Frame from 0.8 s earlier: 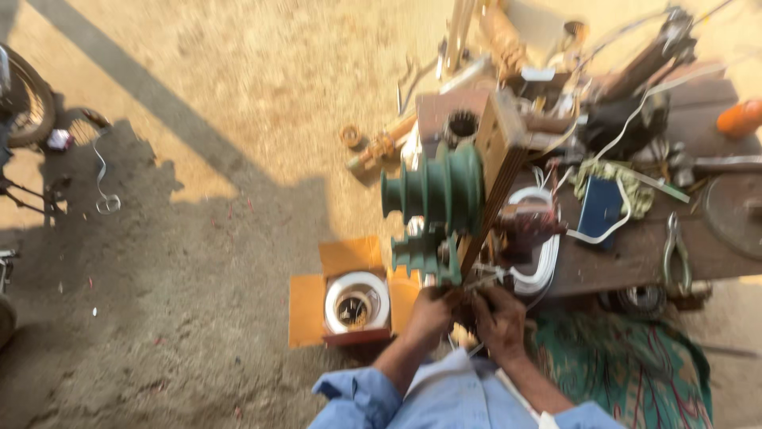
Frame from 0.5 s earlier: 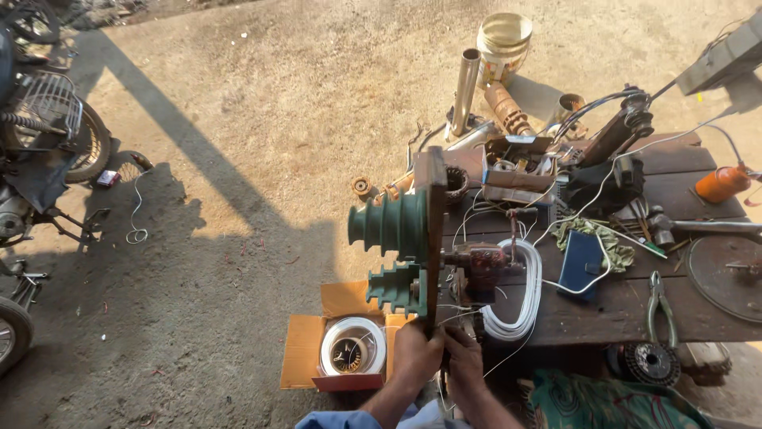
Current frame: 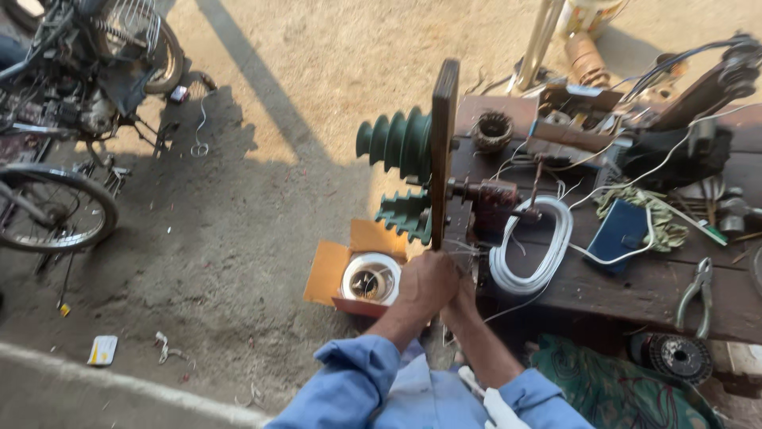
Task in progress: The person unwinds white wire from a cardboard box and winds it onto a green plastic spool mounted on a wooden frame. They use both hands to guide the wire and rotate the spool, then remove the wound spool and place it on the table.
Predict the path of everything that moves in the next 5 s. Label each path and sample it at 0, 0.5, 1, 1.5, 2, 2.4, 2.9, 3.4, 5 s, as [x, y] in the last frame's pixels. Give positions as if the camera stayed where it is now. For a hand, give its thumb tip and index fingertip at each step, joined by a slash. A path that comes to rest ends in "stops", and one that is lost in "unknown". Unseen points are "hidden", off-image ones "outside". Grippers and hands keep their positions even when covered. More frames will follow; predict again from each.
coil of white wire: [531, 244] [531, 244] [531, 244] [531, 244] [531, 244] [531, 244] [531, 244] [531, 244] [488, 373]
green-handled pliers: [698, 293] [698, 293] [698, 293] [698, 293] [698, 293] [698, 293] [656, 296] hidden [517, 276]
left hand: [451, 269]/[444, 274] [403, 292]/[404, 288] [374, 314]/[384, 304] [383, 320]/[389, 310] [403, 320]/[402, 310] [389, 344]/[383, 336] [395, 328]/[389, 322] [414, 344]/[406, 333] [282, 277]/[288, 268]
right hand: [432, 249]/[427, 243] [435, 245]/[442, 248] [451, 251]/[457, 255] [439, 249]/[445, 254] [500, 262]/[502, 269] [646, 258]/[668, 256] [631, 295]/[673, 296] [546, 225]/[584, 205] [513, 392]/[538, 379]

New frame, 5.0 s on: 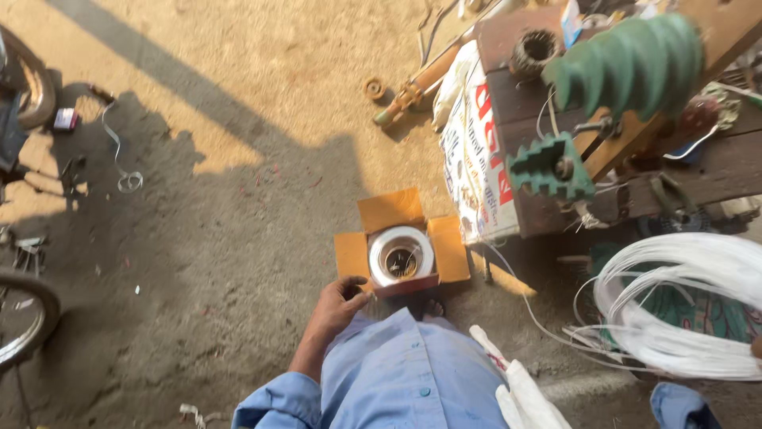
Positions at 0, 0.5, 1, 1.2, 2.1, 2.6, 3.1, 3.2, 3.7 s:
coil of white wire: [685, 305] [470, 271] [364, 238] [362, 235] outside [709, 109] [708, 116] [706, 116] [675, 161]
left hand: [375, 291]/[369, 279] [343, 225]/[401, 156] [351, 215]/[366, 221] [358, 207]/[373, 224] [609, 45]/[722, 68] [686, 35]/outside [662, 75]/outside [647, 67]/[745, 100] [666, 68]/[709, 89]
right hand: [732, 315]/[757, 292] [468, 292]/[494, 269] [381, 264]/[421, 246] [383, 265]/[419, 244] [694, 133]/outside [704, 144]/[761, 120] [692, 141]/[761, 115] [678, 135]/[751, 118] [614, 194]/[665, 216]

